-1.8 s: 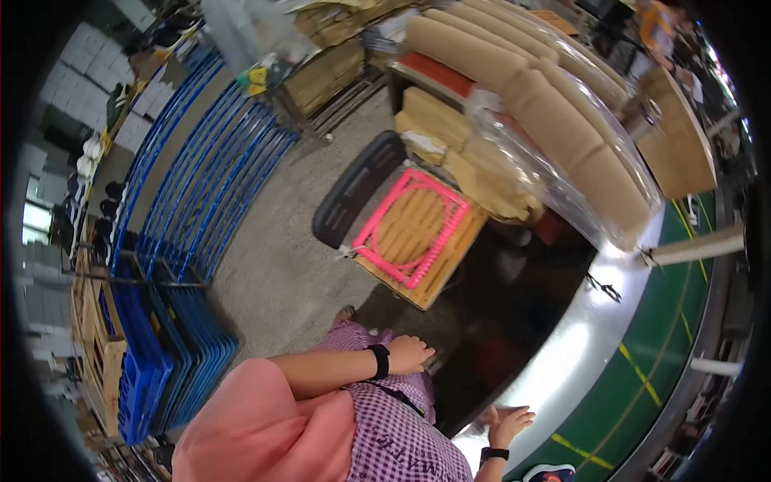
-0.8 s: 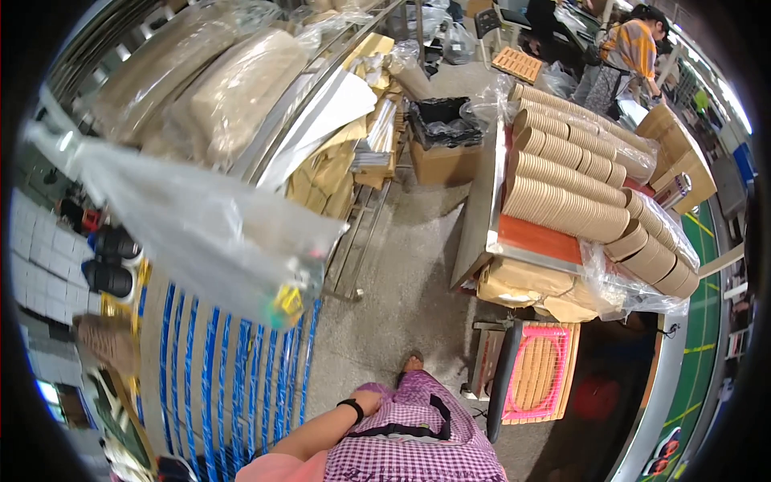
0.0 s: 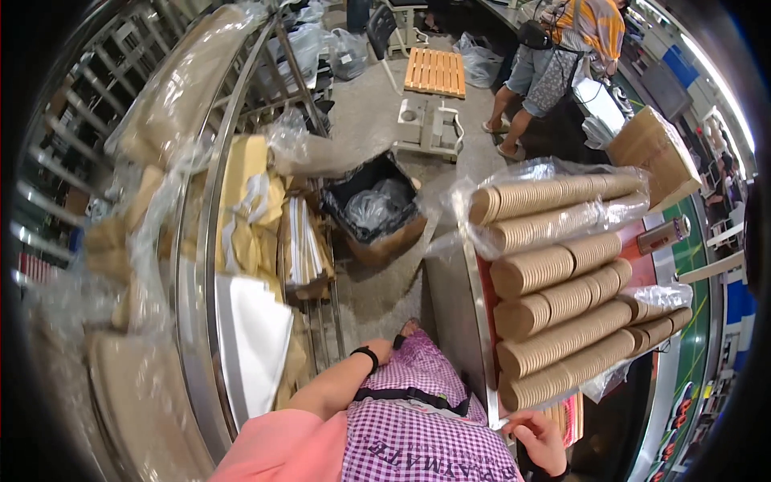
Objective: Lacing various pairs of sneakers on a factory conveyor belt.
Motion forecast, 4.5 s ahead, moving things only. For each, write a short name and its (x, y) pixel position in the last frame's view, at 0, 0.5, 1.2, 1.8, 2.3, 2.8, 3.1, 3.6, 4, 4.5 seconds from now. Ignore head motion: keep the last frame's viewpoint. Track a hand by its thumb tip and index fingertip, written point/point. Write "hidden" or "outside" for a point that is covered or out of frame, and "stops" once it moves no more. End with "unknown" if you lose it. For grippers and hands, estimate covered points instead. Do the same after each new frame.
left hand: (390, 358)/(390, 350) (376, 219)/(375, 218) (409, 154)/(410, 157) (440, 116)/(438, 119) (469, 88)/(466, 92) (460, 63)/(456, 66) (451, 52)/(449, 55) (486, 15)/(487, 17) outside outside
right hand: (516, 428)/(510, 418) (475, 212)/(484, 194) (462, 197)/(478, 181) (502, 107)/(507, 111) (532, 132)/(533, 134) (527, 145)/(528, 150) (497, 124)/(500, 132) (485, 57)/(484, 62) (503, 14)/(505, 17) outside

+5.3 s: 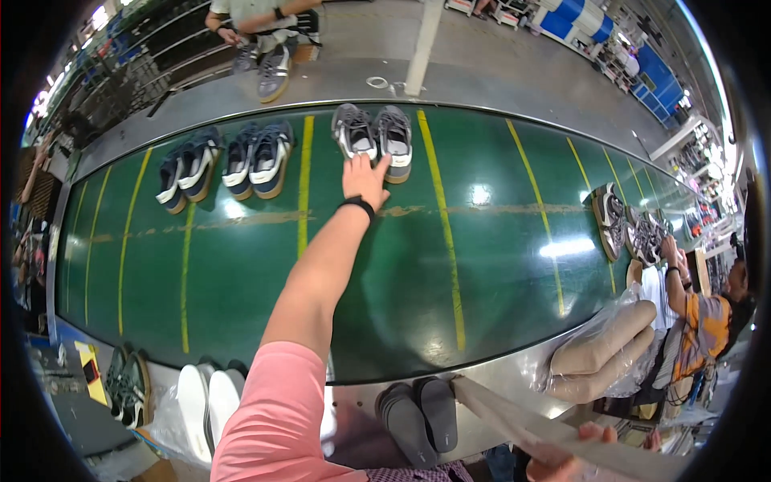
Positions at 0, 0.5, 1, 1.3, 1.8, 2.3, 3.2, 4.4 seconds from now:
gray sneaker with white stripes (right shoe): (393, 140) (394, 181) (370, 413) (364, 417) (368, 421) (371, 426) (405, 462) (500, 468)
gray sneaker with white stripes (left shoe): (354, 134) (348, 162) (314, 397) (304, 424) (306, 424) (306, 428) (311, 432) (311, 432)
left hand: (385, 193)/(385, 156) (394, 234)/(383, 208) (356, 452)/(339, 434) (359, 458)/(350, 444) (350, 453)/(358, 441) (354, 456)/(362, 441) outside/(377, 465) outside
right hand: (570, 433)/(613, 425) (585, 427)/(625, 425) (515, 411)/(585, 389) (476, 462)/(512, 442) (414, 477)/(413, 464) (407, 466)/(409, 449) outside/(431, 468) outside/(498, 472)

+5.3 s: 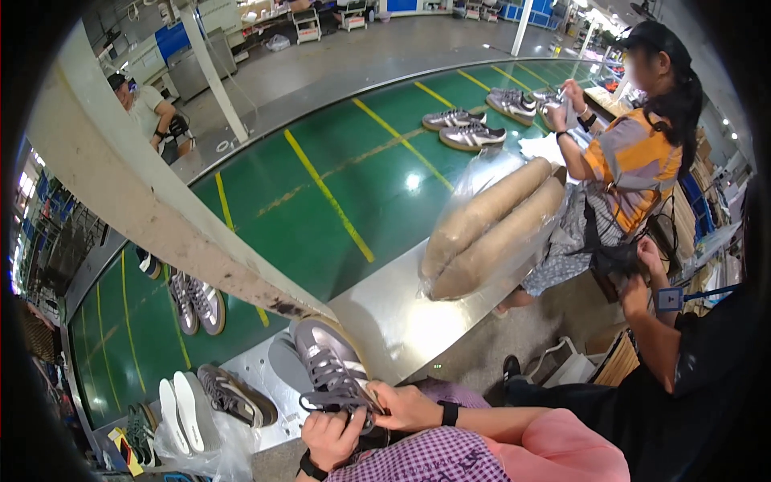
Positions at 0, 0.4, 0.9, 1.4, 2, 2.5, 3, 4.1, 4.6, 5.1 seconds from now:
gray sneaker with white stripes (right shoe): (334, 372) (332, 379) (328, 376) (329, 385) (326, 387) (327, 384) (331, 386) (330, 376) stops
left hand: (355, 425)/(358, 412) (348, 427)/(328, 394) (307, 421)/(315, 410) (320, 384)/(314, 374) (304, 383)/(300, 378) (310, 396)/(310, 392) (312, 394)/(303, 386) (356, 429)/(356, 417) (351, 430)/(351, 422) (337, 412)/(329, 407)
right hand: (369, 417)/(368, 384) (363, 409)/(368, 373) (365, 430)/(359, 415) (332, 374)/(330, 365) (325, 376)/(328, 369) (330, 390)/(332, 386) (350, 382)/(349, 370) (352, 386)/(355, 379) (369, 393)/(356, 388) (367, 387)/(351, 378)

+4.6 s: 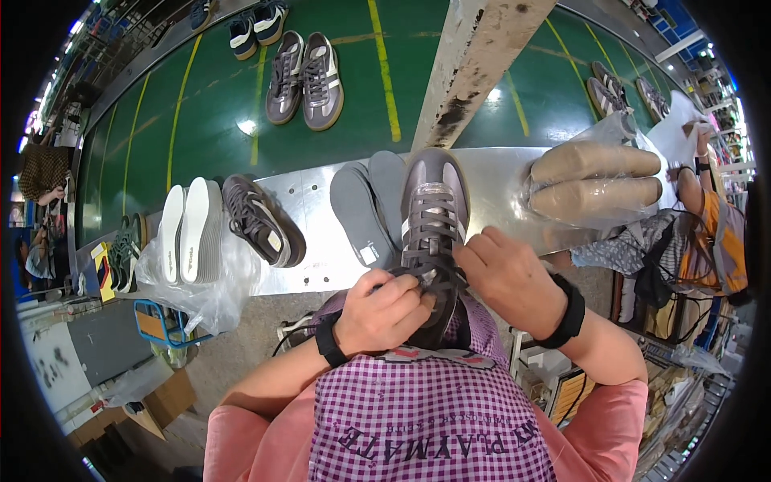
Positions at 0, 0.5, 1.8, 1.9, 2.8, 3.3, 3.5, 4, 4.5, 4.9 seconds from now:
left hand: (420, 309)/(430, 299) (418, 280)/(416, 270) (398, 255)/(416, 238) (398, 257)/(417, 240) (391, 258)/(395, 242) (400, 264)/(404, 272) (405, 274)/(403, 264) (417, 321)/(419, 309) (370, 341)/(353, 348) (420, 295)/(434, 261)
right hand: (475, 271)/(467, 259) (471, 263)/(463, 245) (427, 280)/(436, 273) (428, 279)/(436, 272) (429, 339)/(435, 319) (466, 321)/(459, 318) (476, 336)/(467, 343) (476, 298)/(471, 279) (448, 295)/(460, 262) (459, 294)/(465, 273)

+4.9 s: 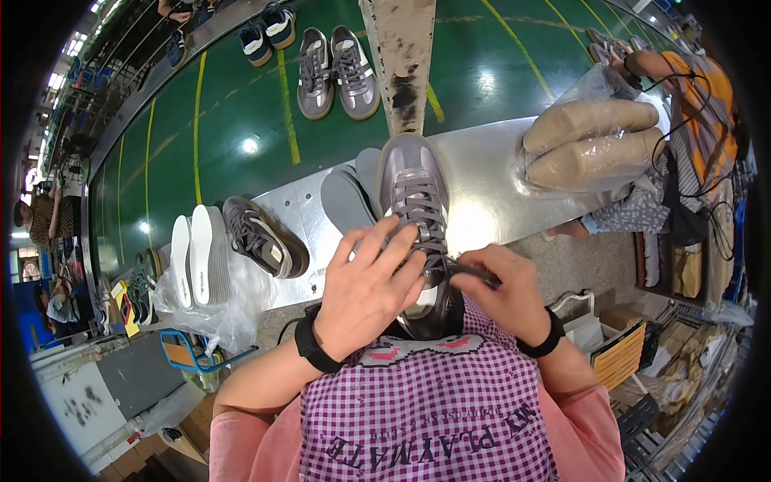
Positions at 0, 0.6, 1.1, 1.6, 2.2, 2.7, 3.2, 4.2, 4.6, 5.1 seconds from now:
gray sneaker with white stripes (right shoe): (417, 225) (419, 223) (419, 231) (412, 230) (434, 229) (426, 225) (427, 228) (472, 176) stops
gray sneaker with white stripes (left shoe): (265, 236) (265, 236) (265, 236) (265, 236) (265, 236) (265, 236) (265, 236) (364, 226) (413, 227) (417, 228)
left hand: (417, 288)/(424, 251) (430, 305)/(431, 297) (406, 277)/(398, 264) (431, 292)/(433, 234) (445, 330)/(445, 320) (432, 280)/(430, 271) (401, 316)/(386, 287) (392, 337)/(392, 332) (416, 343)/(425, 330) (427, 298)/(430, 276)
right hand: (458, 283)/(463, 259) (477, 277)/(476, 254) (443, 297)/(449, 286) (681, 360)/(666, 375) (445, 359)/(447, 342) (459, 279)/(465, 275) (450, 293)/(464, 234) (401, 300)/(413, 232) (438, 295)/(456, 233) (462, 243)/(464, 197)

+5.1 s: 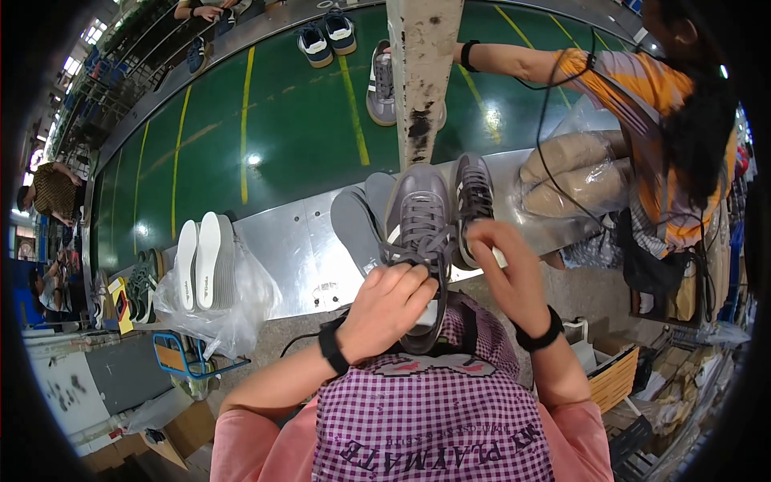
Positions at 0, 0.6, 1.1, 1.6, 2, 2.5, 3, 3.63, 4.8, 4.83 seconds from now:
left hand: (427, 310)/(431, 289) (399, 278)/(401, 252) (401, 255)/(413, 234) (409, 302)/(419, 283) (411, 294)/(413, 277) (403, 310)/(385, 317) (409, 258)/(401, 265) (406, 284)/(396, 264) (417, 301)/(414, 288) (415, 299)/(412, 287)
right hand: (461, 260)/(464, 219) (453, 261)/(455, 253) (447, 257)/(453, 251) (447, 255)/(448, 246) (461, 262)/(455, 251) (447, 275)/(452, 261) (434, 268)/(444, 268) (454, 246)/(459, 246) (460, 285)/(468, 265) (456, 288)/(464, 268)

